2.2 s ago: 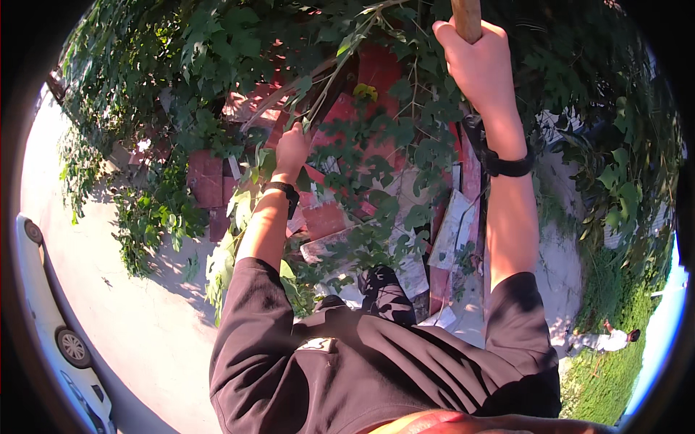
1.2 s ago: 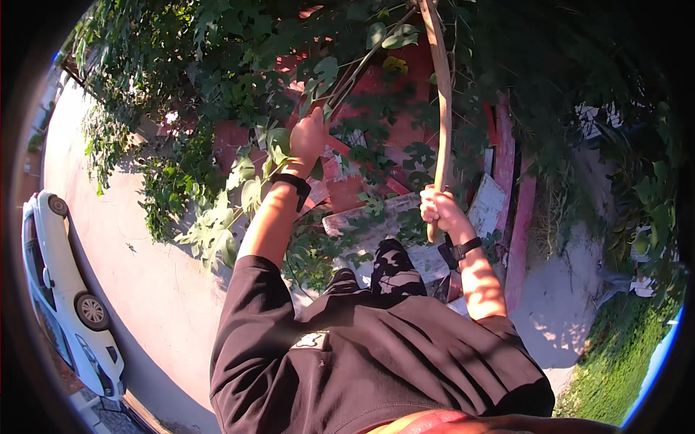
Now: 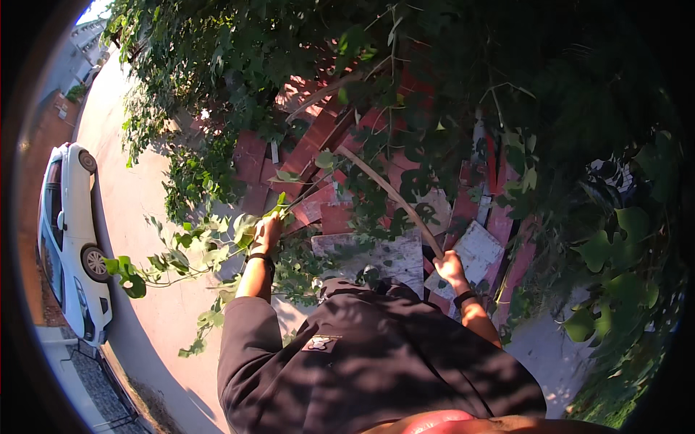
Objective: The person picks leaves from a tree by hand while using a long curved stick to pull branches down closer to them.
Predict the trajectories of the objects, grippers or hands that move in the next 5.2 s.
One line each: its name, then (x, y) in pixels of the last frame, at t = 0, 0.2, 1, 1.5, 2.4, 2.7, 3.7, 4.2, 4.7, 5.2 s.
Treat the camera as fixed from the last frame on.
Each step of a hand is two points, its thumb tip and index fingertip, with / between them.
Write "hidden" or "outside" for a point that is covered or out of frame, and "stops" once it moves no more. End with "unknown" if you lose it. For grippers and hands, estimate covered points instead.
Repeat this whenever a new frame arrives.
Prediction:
long curved wooden stick: (397, 199) (365, 190) (357, 137) (460, 156) (441, 107) (536, 34) (455, 149) (465, 171) (469, 378) (388, 362)
bunch of leafy twigs: (233, 241) (230, 277) (209, 298) stops
thin leafy sprig: hidden hidden hidden (398, 107) (348, 98) (338, 93) (339, 109) (349, 114) (381, 125) (182, 300)
left hand: (284, 215)/(280, 217) (263, 241)/(261, 242) (247, 283)/(237, 283) (392, 130)/(385, 114) (349, 104)/(341, 94) (337, 104)/(331, 89) (357, 103)/(353, 101) (371, 111)/(372, 108) (366, 127)/(367, 120) (186, 280)/(186, 279)
right hand: (435, 261)/(443, 266) (411, 251)/(418, 254) (391, 215)/(395, 218) (448, 246)/(452, 258) (449, 191)/(457, 196) (485, 124)/(496, 143) (450, 238)/(456, 246) (446, 262)/(446, 272) (397, 381)/(392, 387) (348, 395)/(345, 400)

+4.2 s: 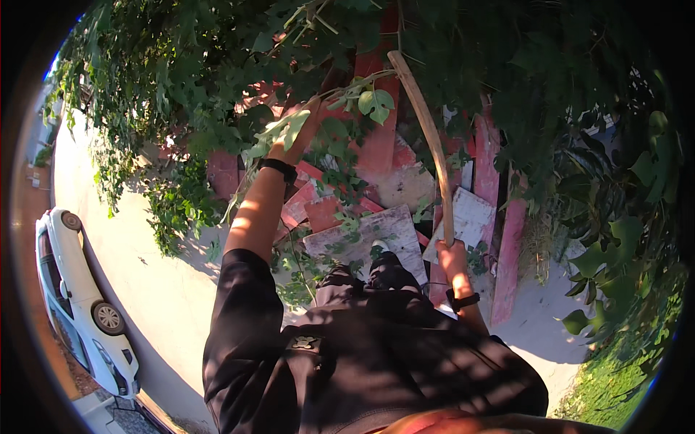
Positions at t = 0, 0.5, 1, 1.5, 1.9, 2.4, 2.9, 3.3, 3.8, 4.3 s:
long curved wooden stick: (435, 146) (485, 344) (406, 343) (405, 303) (413, 254) (452, 163) (458, 120) (457, 125) (418, 148) (443, 106)
thin leafy sprig: (299, 122) (336, 124) (198, 340) (256, 375) (236, 378) stops
small leafy sprig: hidden hidden hidden hidden hidden hidden (411, 117) (408, 118) (351, 120) (362, 123)
left hand: (322, 111)/(321, 108) (321, 129)/(319, 121) (195, 322)/(195, 321) (242, 374)/(244, 373) (260, 305)/(260, 308) (363, 201)/(361, 198) (424, 128)/(418, 125) (429, 124)/(429, 121) (352, 122)/(350, 124) (356, 102)/(350, 100)
right hand: (436, 244)/(438, 252) (419, 362)/(416, 369) (378, 383)/(377, 388) (387, 355)/(389, 358) (410, 309)/(413, 314) (445, 233)/(449, 243) (465, 193)/(471, 198) (471, 197)/(476, 204) (432, 225)/(437, 233) (437, 229)/(442, 242)

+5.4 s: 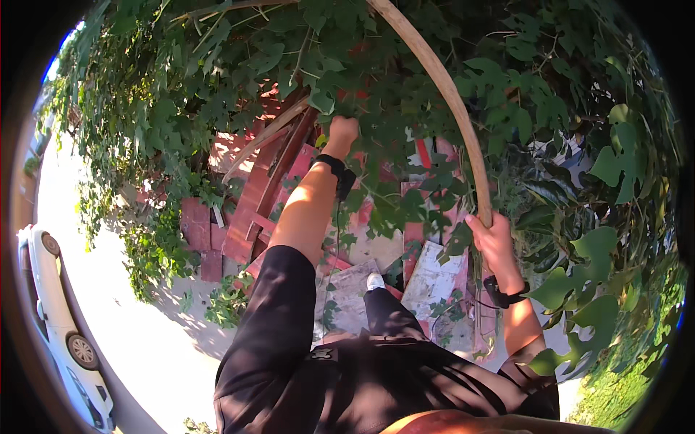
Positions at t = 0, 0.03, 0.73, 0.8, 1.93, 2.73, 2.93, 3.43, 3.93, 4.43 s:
long curved wooden stick: (452, 95) (456, 96) (436, 55) (408, 111) (426, 176) (352, 207) (368, 233) (434, 296) (446, 257) (457, 210)
small leafy sprig: (353, 136) (353, 134) (326, 194) (320, 191) (300, 207) (200, 362) hidden hidden hidden hidden
long leafy branch: hidden hidden hidden hidden hidden hidden hidden (485, 257) (431, 259) (328, 188)
left hand: (366, 121)/(364, 122) (359, 118)/(355, 120) (324, 119)/(315, 123) (327, 119)/(318, 122) (302, 135)/(296, 143) (191, 343)/(189, 345) (226, 284)/(222, 282) (476, 249)/(473, 243) (417, 223)/(415, 230) (303, 184)/(296, 191)
right hand: (472, 221)/(480, 230) (473, 214)/(481, 223) (443, 115)/(440, 140) (430, 143)/(431, 170) (412, 221)/(413, 226) (370, 272)/(378, 278) (387, 295)/(396, 300) (421, 343)/(425, 348) (425, 362)/(423, 369) (437, 289)/(438, 301)

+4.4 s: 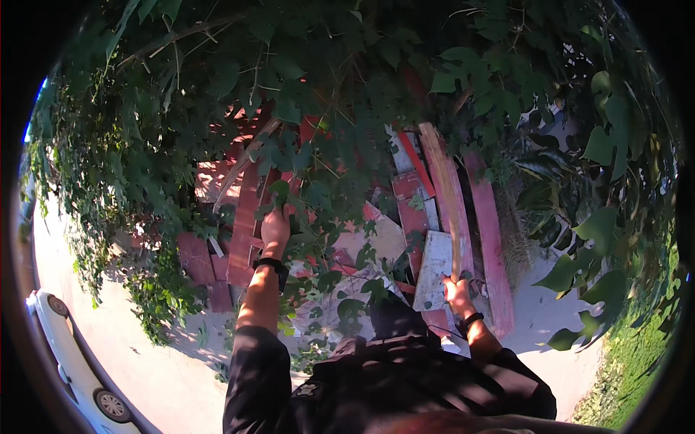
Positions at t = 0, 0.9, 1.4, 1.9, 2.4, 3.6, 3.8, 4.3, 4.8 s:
long curved wooden stick: (448, 195) (399, 75) (472, 10) (415, 73) (443, 21) (411, 92) stops
long leafy branch: (315, 201) (306, 183) (310, 204) (315, 200) (307, 203) (311, 215) (321, 216) stops
left hand: (289, 203)/(283, 212) (260, 211)/(257, 216) (265, 217)/(262, 225) (280, 201)/(273, 207) (270, 218)/(268, 226) (254, 209)/(268, 213) (250, 205)/(274, 212) (260, 215)/(274, 220) (294, 207)/(290, 219)
right hand: (444, 277)/(448, 288) (406, 134)/(411, 141) (446, 50)/(452, 56) (407, 152)/(408, 156) (429, 68)/(431, 77) (411, 160)/(415, 166) (415, 159)/(420, 165) (421, 155)/(428, 161) (425, 157)/(432, 164)

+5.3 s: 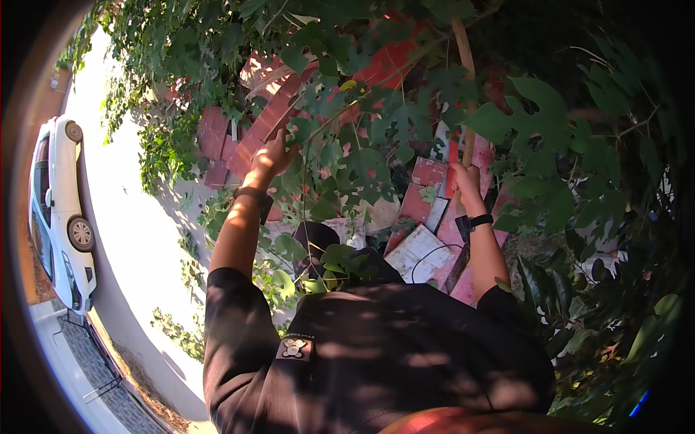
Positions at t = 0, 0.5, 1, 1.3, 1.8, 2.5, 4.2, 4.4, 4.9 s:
long curved wooden stick: (470, 92) (471, 99) (481, 78) (505, 68) (489, 72) (481, 81) (470, 67) (464, 70) (453, 81)
left hand: (297, 146)/(284, 135) (318, 140)/(310, 130) (329, 142)/(324, 130) (352, 92)/(350, 76) (357, 1)/(345, 2) outside (258, 5)/outside (259, 3)/outside outside
right hand: (451, 163)/(453, 175) (453, 172)/(453, 177) (466, 150)/(470, 151) (471, 138)/(467, 144) (459, 153)/(460, 163) (455, 161)/(454, 171) (420, 137)/(419, 148) (414, 137)/(411, 149) (408, 156)/(404, 166)

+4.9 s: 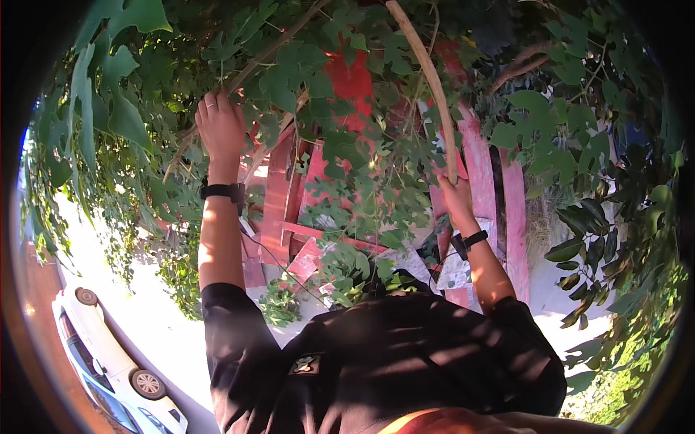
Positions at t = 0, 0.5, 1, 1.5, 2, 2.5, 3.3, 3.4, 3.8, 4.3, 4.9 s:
long curved wooden stick: (439, 95) (452, 127) (464, 141) (448, 169) (451, 159) (578, 76) (487, 131) (488, 132) (501, 139) (454, 244) (376, 277)
long leafy branch: (380, 190) (380, 190) (380, 190) (380, 190) (398, 203) (353, 184) (378, 188) (376, 190) (377, 194) (352, 226) (314, 408)
thick leafy tree limb: (261, 56) (240, 53) hidden hidden hidden hidden hidden hidden hidden hidden hidden
left hand: (232, 102)/(223, 89) (221, 71)/(214, 54) (319, 167)/(318, 150) (372, 263)/(359, 250) (398, 254)/(394, 258) (340, 254)/(337, 260) (365, 255)/(356, 260) (364, 256)/(355, 261) (369, 259)/(360, 266) (338, 290)/(329, 293) outside
right hand: (439, 177)/(439, 186) (453, 212)/(455, 220) (451, 228)/(453, 237) (457, 249)/(464, 258) (475, 234)/(481, 240) (550, 121)/(535, 140) (488, 191)/(482, 212) (488, 189)/(484, 210) (501, 192)/(499, 211) (463, 284)/(457, 292) (409, 308)/(413, 319)

